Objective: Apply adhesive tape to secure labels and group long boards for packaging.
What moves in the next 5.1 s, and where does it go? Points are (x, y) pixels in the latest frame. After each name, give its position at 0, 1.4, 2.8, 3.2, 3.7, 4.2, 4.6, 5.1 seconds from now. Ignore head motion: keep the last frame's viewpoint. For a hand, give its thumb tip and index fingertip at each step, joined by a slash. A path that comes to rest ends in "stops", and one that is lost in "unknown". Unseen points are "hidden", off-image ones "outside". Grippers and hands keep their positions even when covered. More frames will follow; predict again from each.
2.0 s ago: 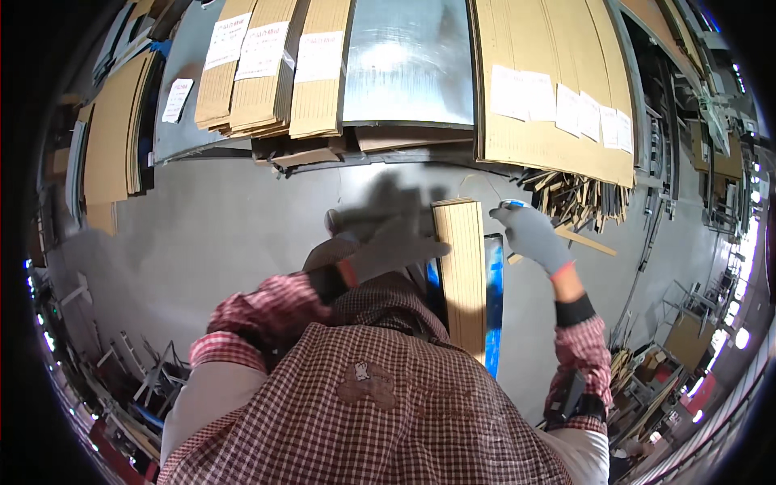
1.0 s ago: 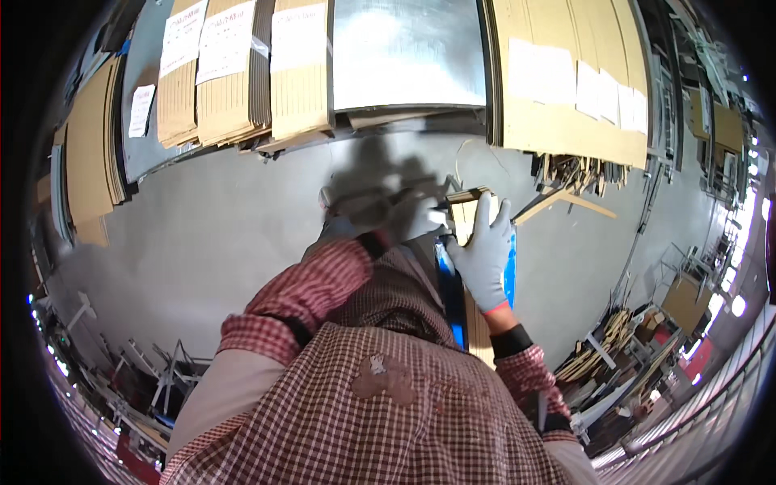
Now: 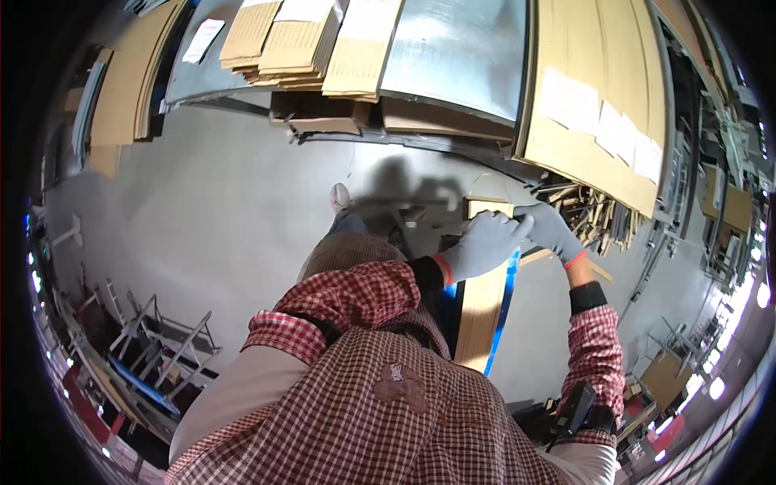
bundle of long tan boards: (484, 289) (307, 280) (397, 70) (615, 120) outside outside stops
bundle of long tan boards: (555, 48) (555, 48) (555, 48) (555, 48) (555, 48) (555, 48) (555, 48) (594, 48)
roll of white tape: (521, 218) hidden hidden hidden (376, 140) (489, 208) (520, 255) (601, 136)
left hand: (516, 241)/(521, 214) (286, 300)/(316, 259) (403, 179)/(418, 167) (592, 93)/(600, 85) outside (474, 89)/(472, 84) (542, 103)/(514, 95) (539, 112)/(508, 87)
right hand: (517, 226)/(516, 223) (308, 294)/(359, 251) (569, 217)/(571, 198) (547, 387)/(549, 373) (369, 129)/(370, 126) (493, 201)/(490, 198) (506, 257)/(514, 255) (577, 142)/(579, 131)

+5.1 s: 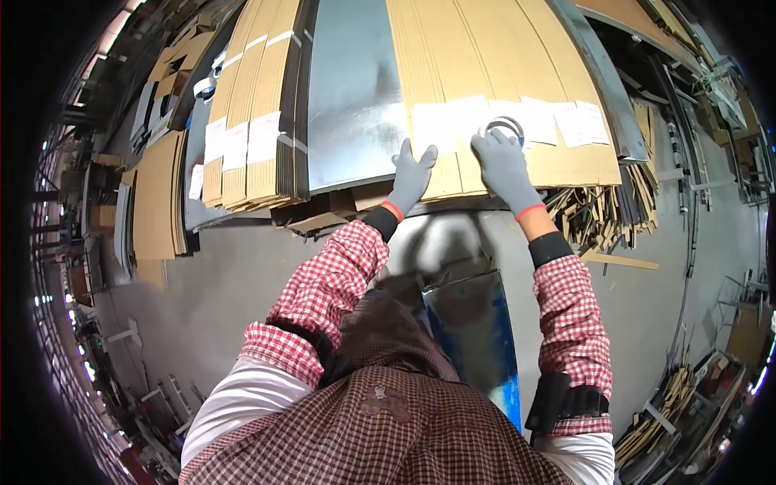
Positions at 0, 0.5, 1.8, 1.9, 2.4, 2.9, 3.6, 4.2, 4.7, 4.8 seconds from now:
bundle of long tan boards: (418, 67) (431, 137) (434, 146) (440, 151) (430, 146) (428, 166) (443, 232) (449, 231) (456, 237) (456, 241)
roll of white tape: (503, 132) (521, 145) (401, 254) (432, 272) (490, 249) (488, 248) (485, 280) (409, 265) (476, 262) (490, 259)
left hand: (437, 148)/(413, 139) (456, 272)/(441, 260) (411, 261)/(417, 259) (423, 285)/(432, 281) (463, 263)/(471, 235) (441, 252)/(439, 233) (405, 293)/(414, 269) (413, 272)/(424, 265) (470, 278)/(474, 266) (472, 275)/(473, 258)
right hand: (483, 153)/(478, 142) (492, 160)/(488, 145) (442, 268)/(472, 232) (443, 270)/(470, 240) (479, 241)/(491, 238) (483, 253)/(488, 255) (477, 287)/(470, 273) (440, 282)/(477, 250) (466, 272)/(472, 266) (490, 251)/(497, 250)

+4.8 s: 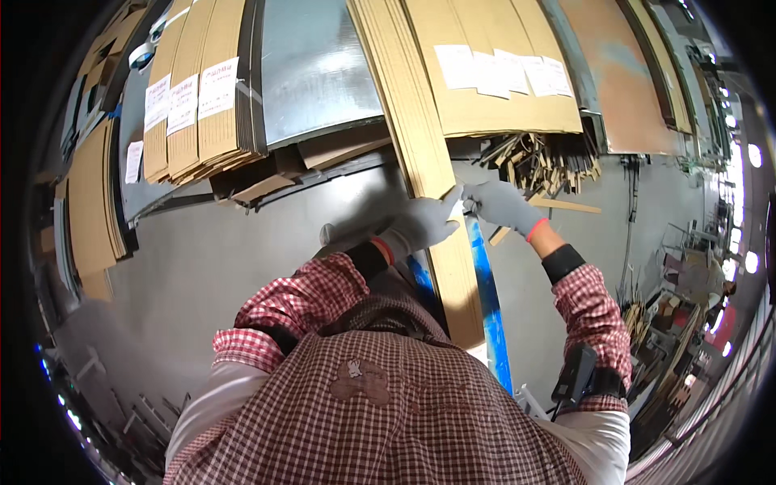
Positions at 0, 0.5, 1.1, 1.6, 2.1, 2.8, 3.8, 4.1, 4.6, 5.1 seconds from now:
bundle of long tan boards: (433, 188) (442, 224) (459, 284) (459, 284) (463, 279) (448, 263) (317, 28) (264, 11) (285, 15) (285, 15)
bundle of long tan boards: (444, 36) (444, 36) (444, 36) (444, 36) (444, 36) (444, 36) (444, 36) (444, 36) (444, 36) (457, 9)
roll of white tape: (470, 204) (476, 237) (427, 240) (405, 226) (484, 200) (478, 188) (500, 277) (510, 258) (502, 215) (483, 167)
left hand: (454, 220)/(452, 204) (435, 252)/(430, 227) (419, 259)/(414, 213) (416, 225)/(417, 227) (465, 210)/(467, 200) (437, 220)/(428, 199) (378, 95)/(373, 80) (305, 54)/(298, 47) (289, 139)/(295, 117) (450, 88)/(419, 97)
right hand: (470, 196)/(477, 195) (481, 254)/(475, 249) (439, 258)/(408, 247) (442, 194)/(452, 177) (448, 222)/(460, 195) (469, 187)/(474, 187) (521, 271)/(514, 259) (506, 253)/(508, 243) (490, 217)/(499, 214) (487, 140)/(482, 153)

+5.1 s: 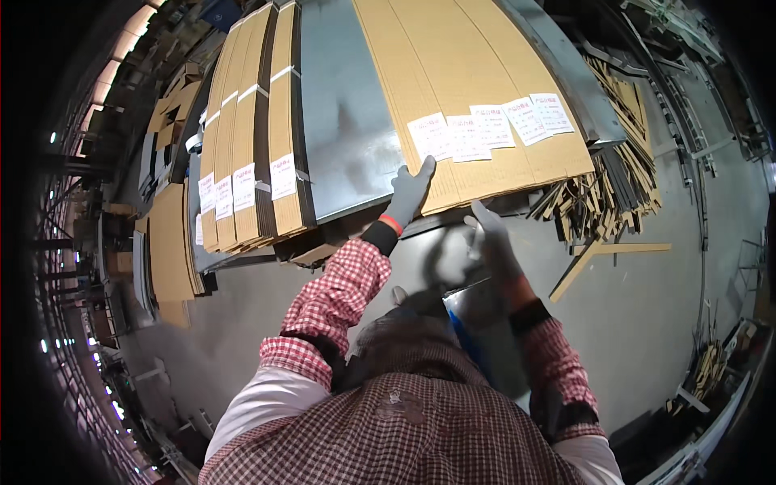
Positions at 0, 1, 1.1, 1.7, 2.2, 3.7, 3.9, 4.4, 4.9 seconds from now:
bundle of long tan boards: (406, 79) (431, 173) (427, 173) (426, 177) (426, 187) (441, 221) (442, 232) (448, 228) (457, 221)
roll of white tape: (474, 233) hidden hidden (514, 265) (435, 281) (477, 276) (489, 254) (497, 248) (503, 243)
left hand: (434, 158)/(418, 169) (462, 289)/(464, 282) (457, 297)/(459, 289) (423, 297)/(429, 269) (439, 282)/(446, 275) (449, 290)/(448, 251) (423, 282)/(431, 255) (446, 266)/(450, 260) (481, 252)/(481, 247)
right hand: (472, 205)/(473, 218) (470, 269)/(485, 244) (469, 270)/(486, 244) (504, 272)/(499, 263) (453, 283)/(481, 249) (478, 291)/(465, 281) (483, 266)/(471, 256) (449, 255)/(471, 217) (473, 259)/(486, 232)

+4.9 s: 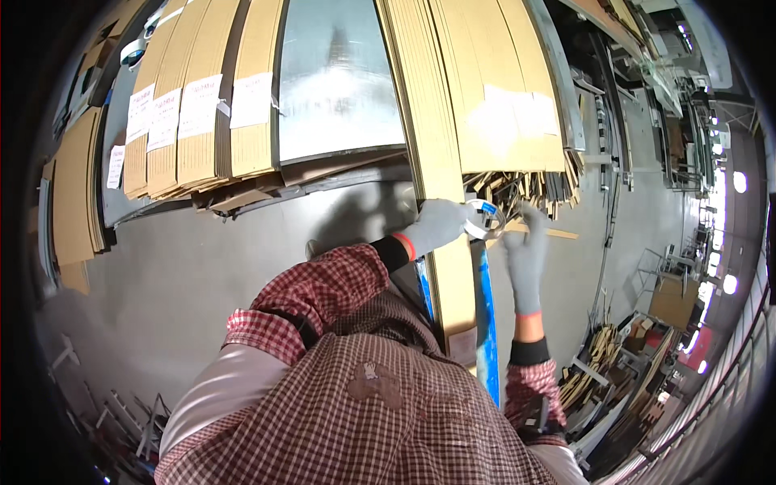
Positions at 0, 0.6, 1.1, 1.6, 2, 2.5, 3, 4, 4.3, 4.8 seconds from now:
bundle of long tan boards: (440, 188) (442, 193) (459, 285) (462, 286) (462, 286) (462, 301) (460, 298) outside (256, 2) (253, 26)
roll of white tape: (483, 218) (470, 198) (485, 221) (500, 235) (410, 235) (488, 243) (506, 207) (292, 297) (240, 318) (417, 135)
left hand: (460, 223)/(459, 217) (448, 178)/(440, 180) (450, 261)/(440, 228) (406, 261)/(397, 227) (437, 251)/(442, 243) (468, 247)/(474, 235) (460, 257)/(459, 237) (281, 253)/(286, 242) (240, 313)/(242, 312) (372, 195)/(372, 191)
right hand: (473, 232)/(484, 208) (466, 196)/(466, 198) (475, 242)/(474, 236) (500, 241)/(487, 231) (468, 227)/(483, 210) (468, 255)/(474, 235) (482, 226)/(478, 226) (356, 78)/(359, 68) (265, 37)/(267, 53) (400, 153)/(397, 131)

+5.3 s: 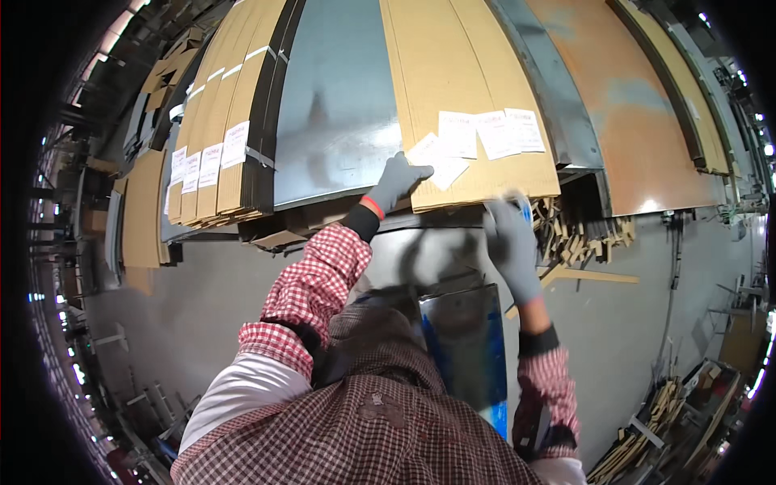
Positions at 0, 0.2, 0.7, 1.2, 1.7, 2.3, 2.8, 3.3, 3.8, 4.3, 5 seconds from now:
bundle of long tan boards: (418, 79) (418, 79) (427, 99) (444, 174) (441, 186) (436, 169) (441, 177) (438, 180) (447, 233) (451, 243) (451, 243)
roll of white tape: (515, 211) (483, 134) (454, 224) (489, 317) (508, 276) (402, 282) (485, 276) (486, 242) (492, 268) (451, 281) hidden
white paper label: (438, 161) (442, 161) (435, 162) (464, 284) (458, 279) (455, 277) (459, 266) (453, 280) hidden hidden hidden
left hand: (431, 165)/(417, 160) (439, 147)/(440, 153) (446, 167)/(418, 154) (461, 288)/(441, 264) (414, 292)/(417, 267) (402, 282)/(419, 274) (470, 295)/(477, 270) (444, 220)/(446, 220) (441, 251)/(430, 222) (439, 290)/(430, 222) (437, 271)/(442, 268)
right hand: (487, 219)/(487, 205) (464, 154)/(456, 147) (464, 197)/(458, 210) (476, 332)/(476, 313) (494, 284)/(486, 277) (439, 291)/(472, 264) (483, 284)/(488, 271) (484, 242)/(478, 231) (496, 276)/(480, 263) (456, 302)/(432, 281) (476, 236)/(481, 225)

